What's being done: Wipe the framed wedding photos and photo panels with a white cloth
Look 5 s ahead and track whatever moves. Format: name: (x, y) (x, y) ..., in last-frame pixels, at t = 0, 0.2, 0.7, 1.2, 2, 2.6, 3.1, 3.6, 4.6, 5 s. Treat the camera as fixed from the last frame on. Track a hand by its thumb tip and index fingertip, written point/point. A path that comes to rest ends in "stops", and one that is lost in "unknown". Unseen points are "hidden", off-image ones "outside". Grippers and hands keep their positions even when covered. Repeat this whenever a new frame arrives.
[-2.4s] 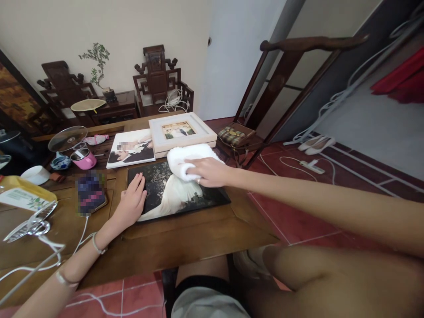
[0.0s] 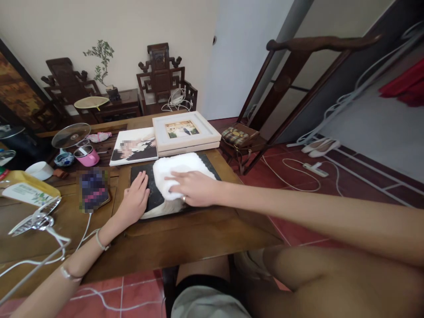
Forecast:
white fluffy cloth: (182, 175) (178, 161) (186, 187) (180, 193) (175, 185) (178, 179) (161, 193) (180, 184) (154, 165) (188, 161)
left hand: (148, 189)/(150, 175) (148, 189)/(150, 176) (148, 189)/(149, 176) (147, 189)/(149, 176) (146, 190)/(148, 176) (146, 190)/(148, 177) (132, 178)/(135, 167) (145, 188)/(148, 176) stops
right hand: (183, 195)/(170, 192) (179, 177)/(168, 175) (187, 213)/(176, 210) (181, 222)/(171, 219) (171, 213)/(163, 210) (178, 202)/(166, 198) (159, 221)/(153, 219) (180, 202)/(172, 201) (147, 166)/(146, 172) (190, 167)/(188, 170)

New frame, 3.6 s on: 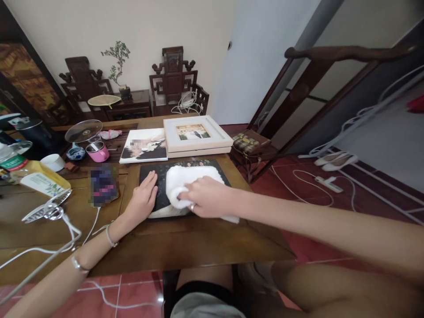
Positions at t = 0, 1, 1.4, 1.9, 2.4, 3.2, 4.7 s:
white fluffy cloth: (193, 185) (168, 164) (203, 164) (224, 173) (220, 176) (227, 187) (234, 187)
right hand: (192, 204)/(184, 203) (161, 165)/(160, 171) (204, 170)/(201, 173) (235, 198)/(226, 200) (235, 202)/(223, 203) (237, 216)/(225, 217) (250, 217)/(244, 221)

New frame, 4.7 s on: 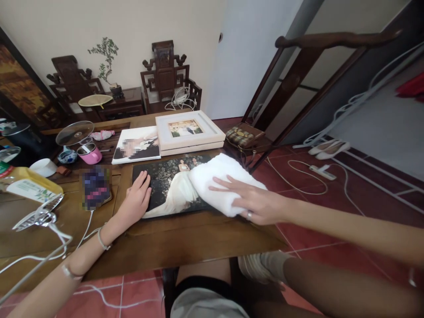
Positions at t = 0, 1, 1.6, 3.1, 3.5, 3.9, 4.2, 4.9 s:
white fluffy cloth: (224, 183) (204, 158) (205, 204) (178, 170) (178, 163) (185, 207) (184, 209) (171, 164)
right hand: (240, 212)/(234, 216) (212, 176)/(202, 176) (211, 241)/(197, 236) (181, 196)/(169, 194) (174, 183)/(165, 180) (189, 243)/(178, 238) (188, 247)/(177, 240) (168, 185)/(158, 180)

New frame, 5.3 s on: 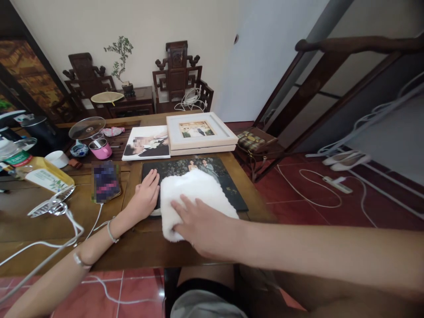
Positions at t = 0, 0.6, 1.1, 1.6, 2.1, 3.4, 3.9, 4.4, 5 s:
white fluffy cloth: (194, 201) (197, 166) (174, 198) (192, 175) (157, 164) (235, 190) (219, 174) (237, 184) (248, 202)
left hand: (158, 187)/(162, 175) (158, 186)/(162, 175) (148, 173)/(151, 165) (160, 183)/(162, 173) (161, 189)/(164, 182) (159, 187)/(161, 175) stops
right hand: (190, 237)/(176, 227) (190, 186)/(180, 180) (175, 234)/(164, 226) (193, 193)/(184, 193) (157, 174)/(149, 180) (253, 215)/(248, 219) (232, 195)/(221, 195) (242, 211)/(227, 209) (273, 233)/(263, 237)

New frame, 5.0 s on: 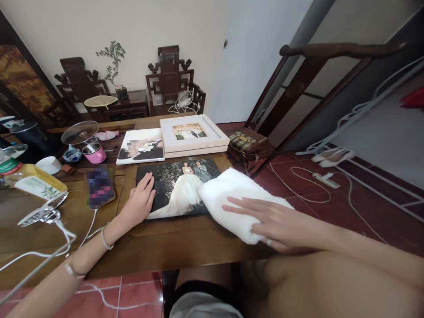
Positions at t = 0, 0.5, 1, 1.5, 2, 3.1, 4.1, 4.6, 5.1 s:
white fluffy cloth: (238, 202) (211, 166) (235, 202) (209, 179) (207, 205) (189, 192) (181, 178) (184, 182) (168, 198)
left hand: (153, 191)/(156, 179) (154, 191)/(157, 178) (154, 191)/(157, 178) (154, 191)/(157, 178) (154, 190)/(157, 179) (153, 191)/(156, 178) (153, 191)/(155, 177) (152, 191)/(156, 178) (139, 175)/(140, 166)
right hand: (262, 232)/(253, 236) (219, 188)/(208, 187) (258, 232)/(249, 238) (209, 201)/(198, 197) (205, 241)/(191, 234) (185, 223)/(172, 215) (176, 202)/(168, 200) (178, 205)/(170, 201) (170, 231)/(161, 225)

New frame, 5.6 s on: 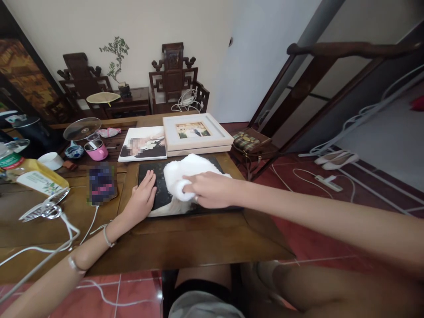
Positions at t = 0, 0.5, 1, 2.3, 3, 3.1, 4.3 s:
white fluffy cloth: (192, 177) (155, 166) (185, 162) (222, 171) (221, 188) (221, 193) (223, 202)
left hand: (155, 187)/(158, 174) (157, 188)/(161, 183) (157, 188)/(162, 176) stops
right hand: (196, 194)/(187, 196) (151, 176)/(148, 182) (183, 168)/(177, 172) (234, 189)/(227, 194) (229, 220)/(213, 218) (228, 227)/(213, 225) (232, 237)/(221, 236)

